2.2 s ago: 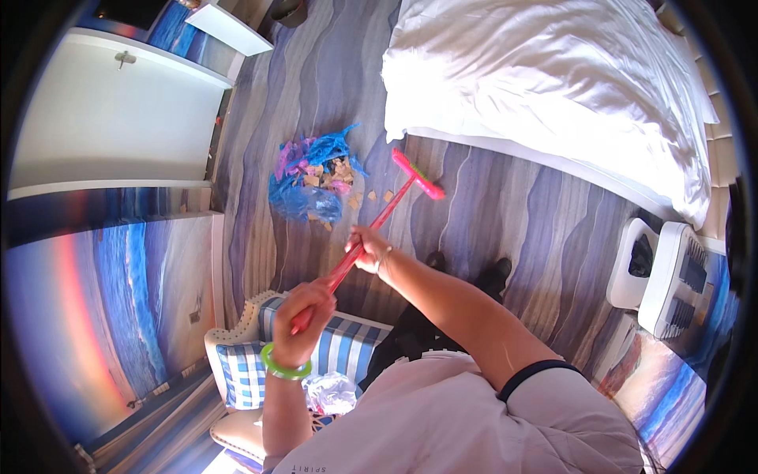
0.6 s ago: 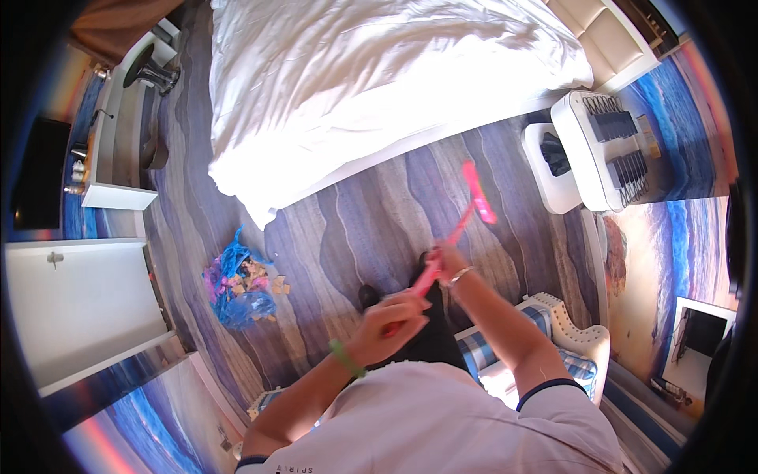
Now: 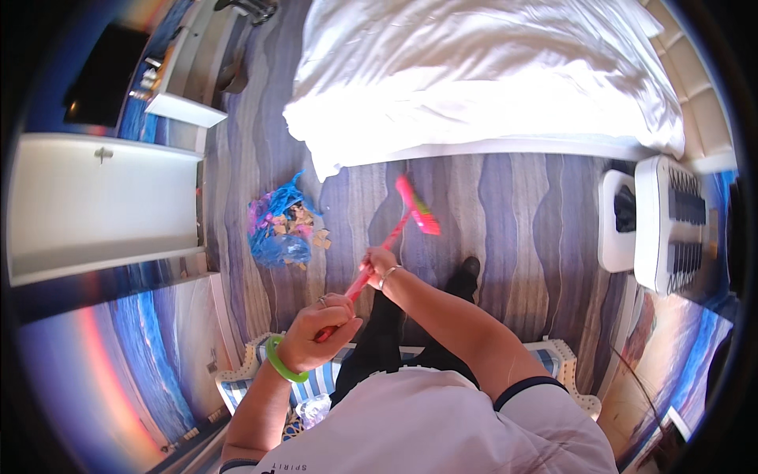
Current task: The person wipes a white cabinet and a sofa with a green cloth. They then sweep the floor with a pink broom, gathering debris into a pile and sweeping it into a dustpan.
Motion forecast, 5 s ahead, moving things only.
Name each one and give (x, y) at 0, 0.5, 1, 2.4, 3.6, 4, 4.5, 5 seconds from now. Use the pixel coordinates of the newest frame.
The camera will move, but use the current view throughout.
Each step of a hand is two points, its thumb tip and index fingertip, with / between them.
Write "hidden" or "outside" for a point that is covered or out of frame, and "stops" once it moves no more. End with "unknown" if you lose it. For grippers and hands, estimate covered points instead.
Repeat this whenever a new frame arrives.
pink broom: (390, 239) (305, 259) (194, 191) (202, 141) (204, 59) (179, 54) (228, 24) (238, 17)
left hand: (357, 327)/(353, 327) (260, 301)/(256, 308) (171, 250)/(169, 260) (156, 159)/(156, 159) (179, 67)/(180, 67) (157, 43)/(155, 44) (179, 21)/(179, 23) (216, 64)/(218, 66)
right hand: (370, 251)/(371, 253) (318, 253)/(321, 255) (222, 195)/(223, 198) (214, 176)/(214, 176) (225, 75)/(224, 73) (195, 73)/(196, 70) (228, 25)/(234, 23) (242, 15)/(244, 15)

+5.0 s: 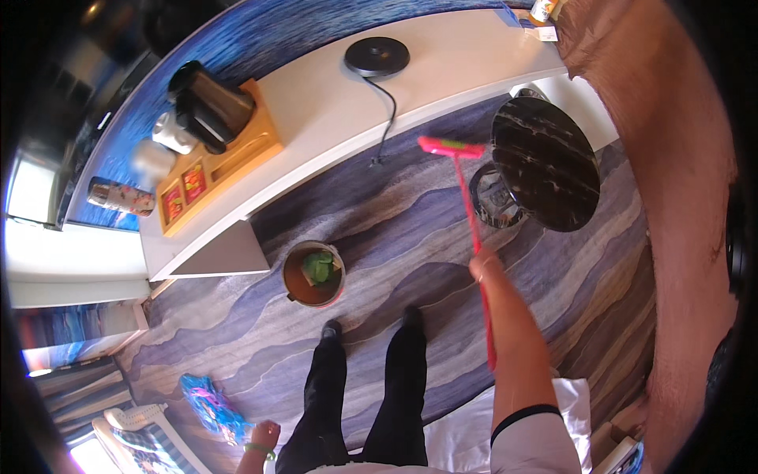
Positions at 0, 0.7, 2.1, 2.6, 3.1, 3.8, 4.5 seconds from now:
pink broom: (476, 237) (484, 203) (430, 282) (452, 333) (489, 372) (521, 373) (502, 419)
left hand: (278, 427)/(277, 432) (339, 432)/(342, 434) (347, 457)/(352, 459) (320, 443)/(325, 445) (307, 450)/(312, 451) (333, 456)/(336, 458) (349, 456)/(349, 457)
right hand: (479, 257)/(481, 255) (486, 225)/(487, 228) (456, 314)/(459, 311) (459, 360)/(463, 358) (486, 409)/(489, 407) (510, 390)/(514, 394) (498, 451)/(500, 445)

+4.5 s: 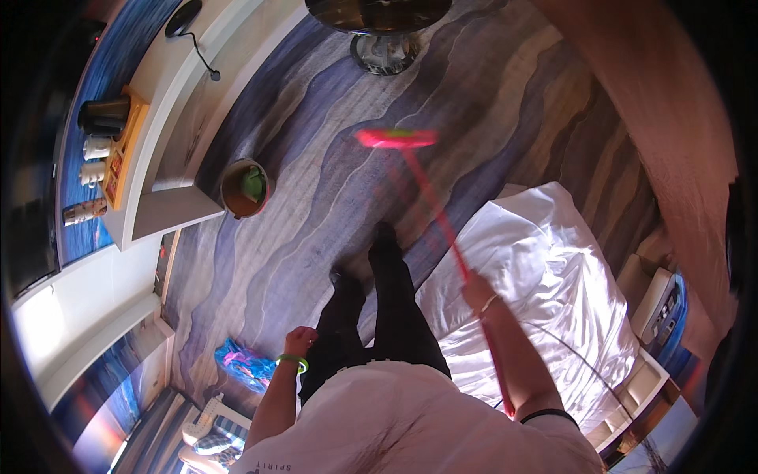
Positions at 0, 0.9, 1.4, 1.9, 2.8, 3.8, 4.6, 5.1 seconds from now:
pink broom: (454, 245) (420, 296) (364, 254) (308, 318) (318, 173) (209, 166) (181, 183) (226, 235)
left hand: (310, 330)/(314, 333) (288, 369)/(292, 370) (304, 380)/(310, 380) (317, 388)/(323, 388) (102, 434)/(100, 444) (268, 336)/(273, 335) (293, 360)/(299, 359) (297, 365)/(303, 365)
right hand: (465, 286)/(467, 278) (426, 331)/(427, 326) (374, 272)/(378, 277) (338, 341)/(341, 339) (340, 195)/(348, 190) (220, 167)/(223, 168) (191, 187)/(192, 185) (240, 236)/(244, 236)

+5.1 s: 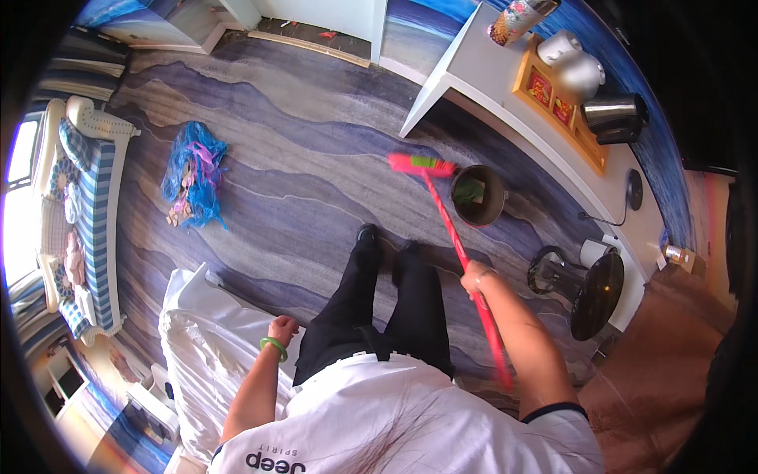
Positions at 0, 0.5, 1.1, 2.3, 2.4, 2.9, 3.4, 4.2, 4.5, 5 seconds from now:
pink broom: (459, 249) (428, 260) (243, 220) (246, 92) (307, 79) (242, 71) (203, 93) (206, 121) (171, 160) (226, 87)
left hand: (295, 321)/(297, 324) (396, 349)/(406, 308) (204, 296)/(191, 296) (157, 158)/(157, 163) (240, 118)/(236, 119) (129, 104)/(126, 117) (137, 123)/(125, 129) (130, 172)/(125, 177) (118, 210)/(111, 212) (155, 120)/(151, 118)
right hand: (470, 282)/(471, 287) (423, 283)/(429, 282) (250, 225)/(252, 228) (256, 115)/(254, 118) (317, 99)/(319, 100) (238, 109)/(239, 115) (210, 123)/(214, 129) (232, 139)/(232, 143) (195, 176)/(198, 177) (264, 106)/(265, 108)

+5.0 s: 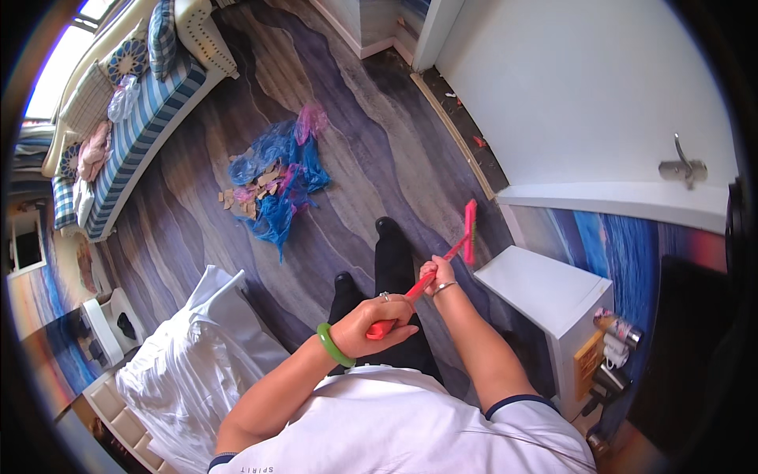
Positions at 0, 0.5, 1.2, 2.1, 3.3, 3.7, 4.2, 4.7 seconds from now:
pink broom: (441, 263) (433, 164) (418, 154) (330, 173) (378, 397) (326, 345) (354, 397) (360, 440)
left hand: (411, 334)/(405, 326) (444, 227)/(431, 221) (430, 205)/(419, 201) (333, 231)/(318, 233) (392, 463)/(377, 461) (447, 414)/(450, 414) (445, 418)/(449, 414) (446, 424)/(449, 421)
right hand: (429, 253)/(433, 263) (414, 176)/(421, 190) (416, 167)/(425, 176) (341, 181)/(349, 185) (382, 394)/(388, 391) (340, 339)/(343, 335) (356, 391)/(359, 389) (363, 439)/(363, 439)

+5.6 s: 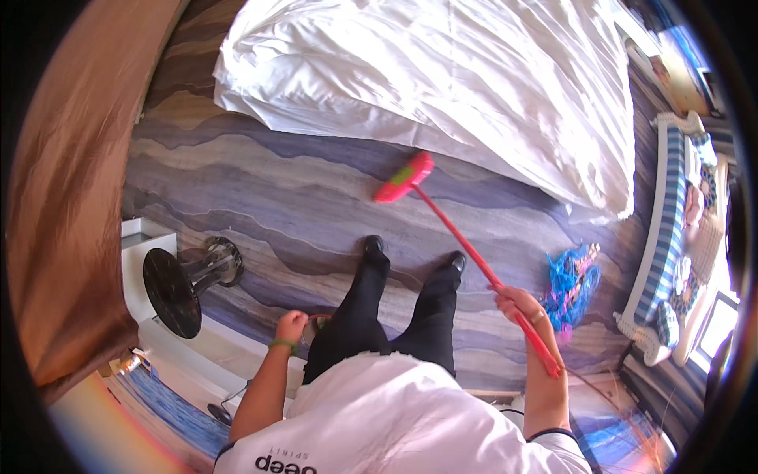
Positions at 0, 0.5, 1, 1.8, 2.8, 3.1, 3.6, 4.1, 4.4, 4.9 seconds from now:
pink broom: (473, 252) (504, 297) (586, 316) (591, 321) (560, 359) (564, 361) (558, 366) (586, 300) (626, 308) (633, 296)
left hand: (306, 319)/(307, 322) (389, 309)/(388, 312) (413, 306)/(411, 308) (418, 286)/(416, 288) (412, 297)/(409, 301) (444, 277)/(441, 280) (437, 265)/(432, 267) (482, 199)/(479, 202) (482, 182)/(480, 186) (543, 197)/(539, 199)
right hand: (499, 288)/(492, 291) (517, 340)/(524, 348) (582, 339)/(588, 345) (583, 339)/(587, 344) (557, 385)/(561, 387) (555, 405)/(556, 398) (553, 395)/(550, 399) (579, 331)/(578, 337) (615, 327)/(618, 335) (625, 311)/(625, 315)

